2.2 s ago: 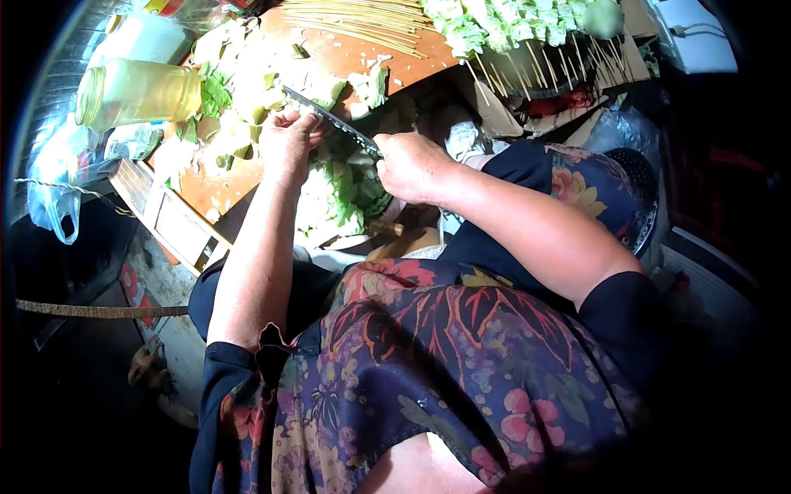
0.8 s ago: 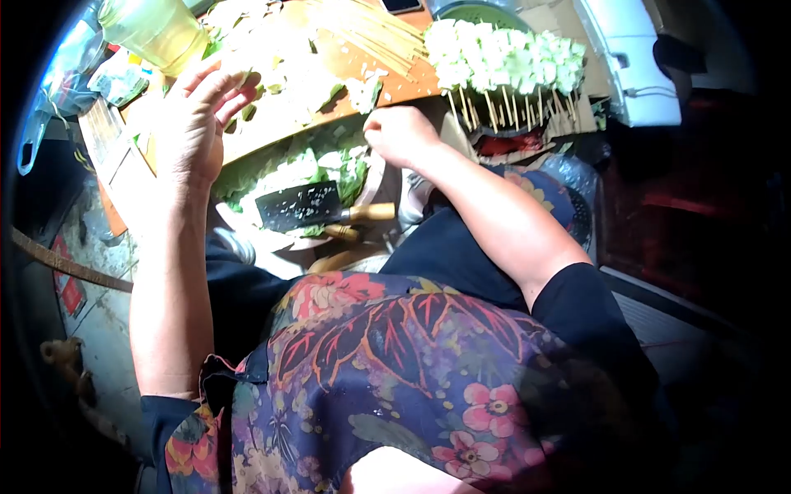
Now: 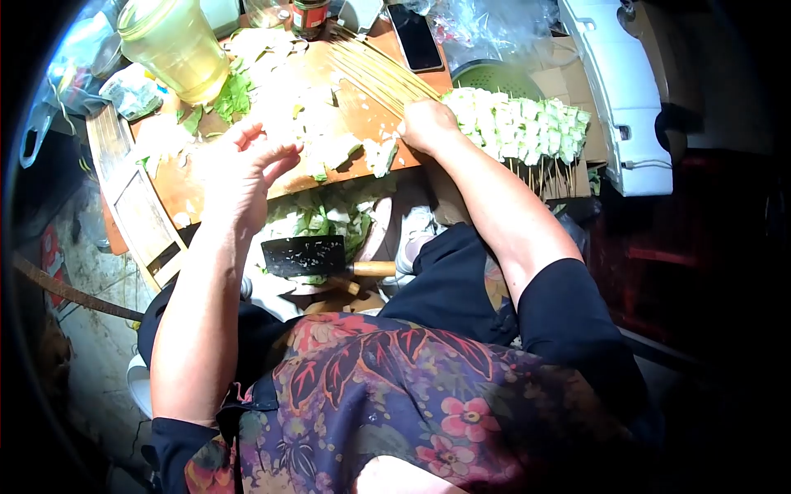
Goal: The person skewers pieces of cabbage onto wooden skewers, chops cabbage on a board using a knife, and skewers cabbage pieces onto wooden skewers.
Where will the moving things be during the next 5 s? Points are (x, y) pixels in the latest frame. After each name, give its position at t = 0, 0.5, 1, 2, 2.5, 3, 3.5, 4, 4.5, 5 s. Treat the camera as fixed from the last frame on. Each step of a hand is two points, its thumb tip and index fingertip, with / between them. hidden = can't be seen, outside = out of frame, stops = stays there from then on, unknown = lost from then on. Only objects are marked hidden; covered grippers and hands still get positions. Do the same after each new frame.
wooden skewer: (386, 101) (327, 167) (300, 172) (319, 165) (354, 138) (365, 129) (326, 164) (292, 170) (295, 170) (327, 160)
cabbage piece: (279, 127) (247, 121) (219, 121) (314, 153) (361, 126) (369, 130) (335, 168) (305, 174) (309, 178) (333, 164)
cabbage piece: hidden hidden hidden hidden hidden hidden (259, 108) (221, 109) (234, 108) (308, 140)
left hand: (286, 139)/(276, 120) (245, 128)/(236, 111) (229, 138)/(215, 114) (306, 176)/(304, 140) (321, 144)/(315, 144) (333, 167)/(316, 164) (254, 108)/(252, 107) (212, 117)/(215, 114) (232, 114)/(225, 99) (285, 147)/(293, 125)
right hand: (406, 122)/(412, 121) (380, 201)/(387, 199) (349, 210)/(356, 213) (328, 169)/(332, 188) (378, 141)/(372, 155) (391, 145)/(384, 162) (357, 186)/(362, 198) (329, 191)/(336, 201) (330, 199)/(338, 206) (347, 180)/(353, 194)

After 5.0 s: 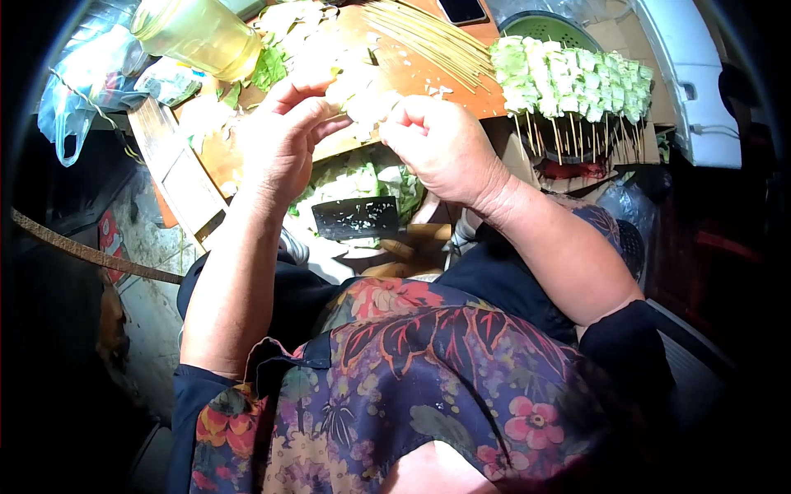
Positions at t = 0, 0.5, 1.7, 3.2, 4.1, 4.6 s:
wooden skewer: (363, 109) (378, 91) (423, 64) (262, 156) (267, 177) (269, 146)
cabbage piece: (371, 112) (386, 89) (431, 70) (278, 163) (284, 183) (289, 153)
cabbage piece: (344, 91) (363, 68) (414, 46) (251, 149) (256, 173) (260, 144)
left hand: (318, 100)/(326, 79) (330, 97)/(331, 93) (401, 115)/(382, 111) (172, 133)/(178, 113) (183, 123)/(180, 113) (190, 122)/(186, 113)
right hand: (387, 127)/(396, 143) (408, 106)/(414, 124) (451, 90)/(445, 104) (307, 179)/(320, 187) (312, 192)/(323, 197) (320, 170)/(332, 178)

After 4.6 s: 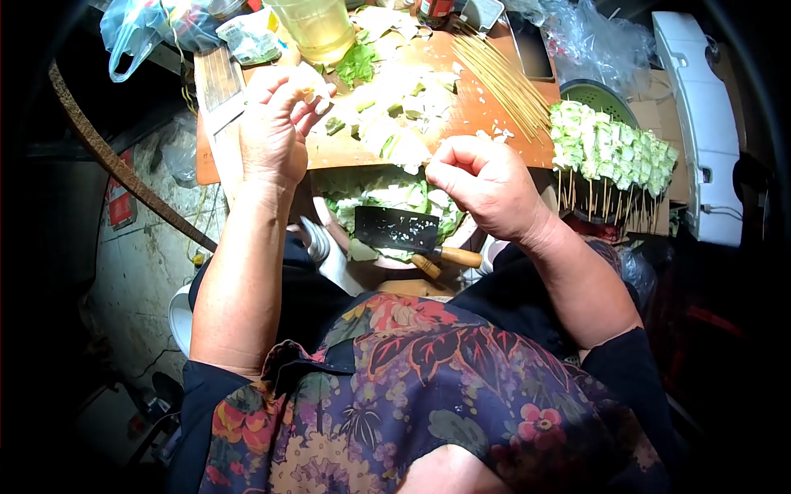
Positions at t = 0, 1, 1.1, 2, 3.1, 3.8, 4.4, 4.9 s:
wooden skewer: (388, 136) (405, 123) (406, 119) (436, 100) (434, 116) (409, 130) (421, 134) (414, 119)
cabbage piece: (405, 149) (416, 134) (417, 129) (448, 113) (444, 130) (424, 145) (433, 149) (427, 136)
cabbage piece: (379, 131) hidden hidden hidden hidden (402, 123) (415, 125) hidden
cabbage piece: (308, 80) (377, 97) (376, 92) hidden hidden hidden hidden hidden
cabbage piece: hidden hidden hidden hidden (370, 145) (340, 74) (363, 75) (380, 82)
left hand: (301, 83)/(294, 73) (363, 104)/(364, 81) (367, 107)/(363, 72) (354, 119)/(351, 110) (377, 144)/(365, 142) (335, 76)/(337, 69) (359, 80)/(348, 62) (372, 81)/(366, 66)
right hand: (434, 173)/(437, 183) (434, 161)/(440, 174) (433, 154)/(439, 170) (462, 135)/(459, 152) (462, 155)/(459, 170) (445, 172)/(447, 182) (452, 173)/(455, 188) (442, 162)/(445, 177)

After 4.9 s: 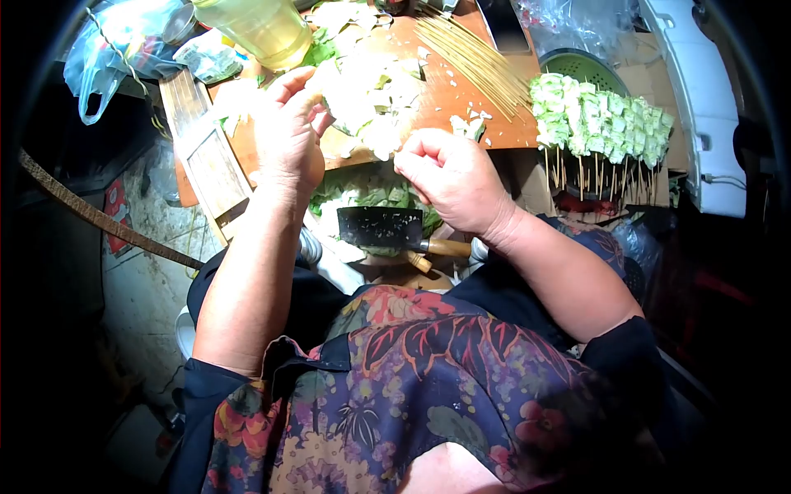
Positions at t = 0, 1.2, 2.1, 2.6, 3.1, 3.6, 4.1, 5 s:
wooden skewer: (366, 121) (338, 138) (405, 118) (417, 158) (468, 124) (464, 113) (429, 132) (451, 134)
cabbage piece: (382, 137) (356, 156) (422, 150) (435, 179) (476, 148) (471, 133) (443, 150) (465, 155)
left hand: (318, 87)/(313, 71) (291, 77)/(323, 85) (390, 371)/(389, 358) unknown
right hand: (401, 164)/(408, 178) (378, 175)/(378, 191) (442, 176)/(438, 186) (457, 206)/(460, 206) (494, 173)/(492, 183) (483, 160)/(473, 160) (466, 177)/(462, 171) (483, 182)/(478, 187)

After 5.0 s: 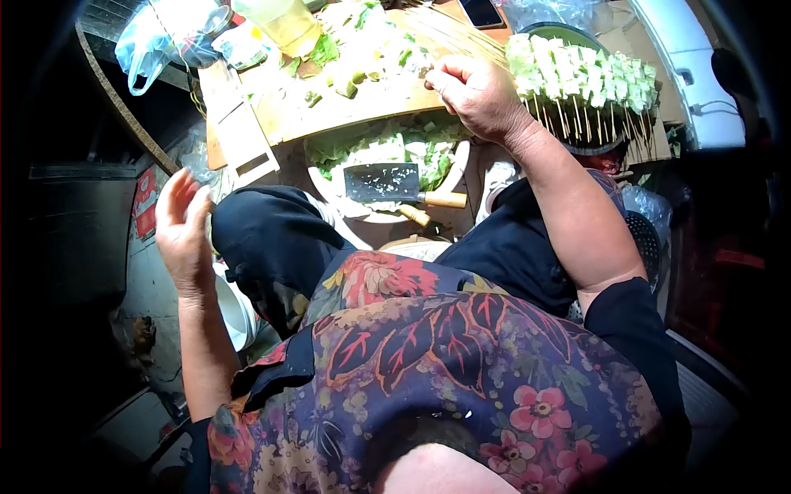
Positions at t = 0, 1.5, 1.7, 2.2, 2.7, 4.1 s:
wooden skewer: (398, 44) (366, 48) (365, 51) (328, 77) outside (396, 25)
cabbage piece: (413, 59) (383, 63) (381, 66) (347, 93) (455, 13) (413, 45)
left hand: (202, 189)/(183, 169) (243, 207)/(238, 194) (245, 202)/(232, 187) (316, 120)/(320, 113) (369, 29)/(367, 32) (343, 6)/(344, 10)
right hand: (429, 75)/(432, 87) (416, 99)/(407, 94) (416, 100)/(406, 93) (387, 126)/(375, 121) (466, 40)/(452, 42) (434, 65)/(425, 75)

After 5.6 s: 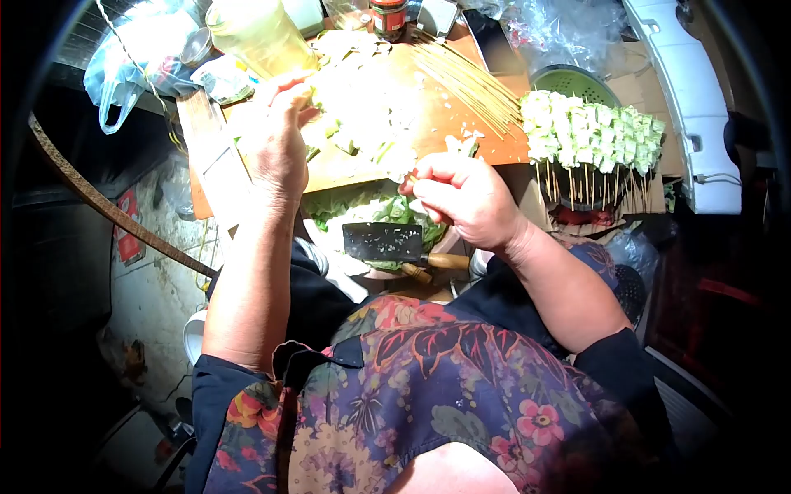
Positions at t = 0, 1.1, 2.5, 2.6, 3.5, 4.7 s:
wooden skewer: (373, 138) (349, 149) (664, 147) (662, 142) (659, 151) (659, 151)
cabbage piece: (395, 161) (378, 173) hidden hidden hidden hidden
left hand: (298, 89)/(308, 75) (314, 80)/(326, 86) (436, 204)/(434, 185) (436, 204)/(435, 184) (492, 314)/(482, 284) (290, 146)/(289, 139)
right hand: (417, 187)/(410, 197) (396, 191)/(402, 201) (664, 173)/(662, 171) (666, 174)/(663, 173) (581, 213)/(582, 202) (490, 113)/(489, 112)

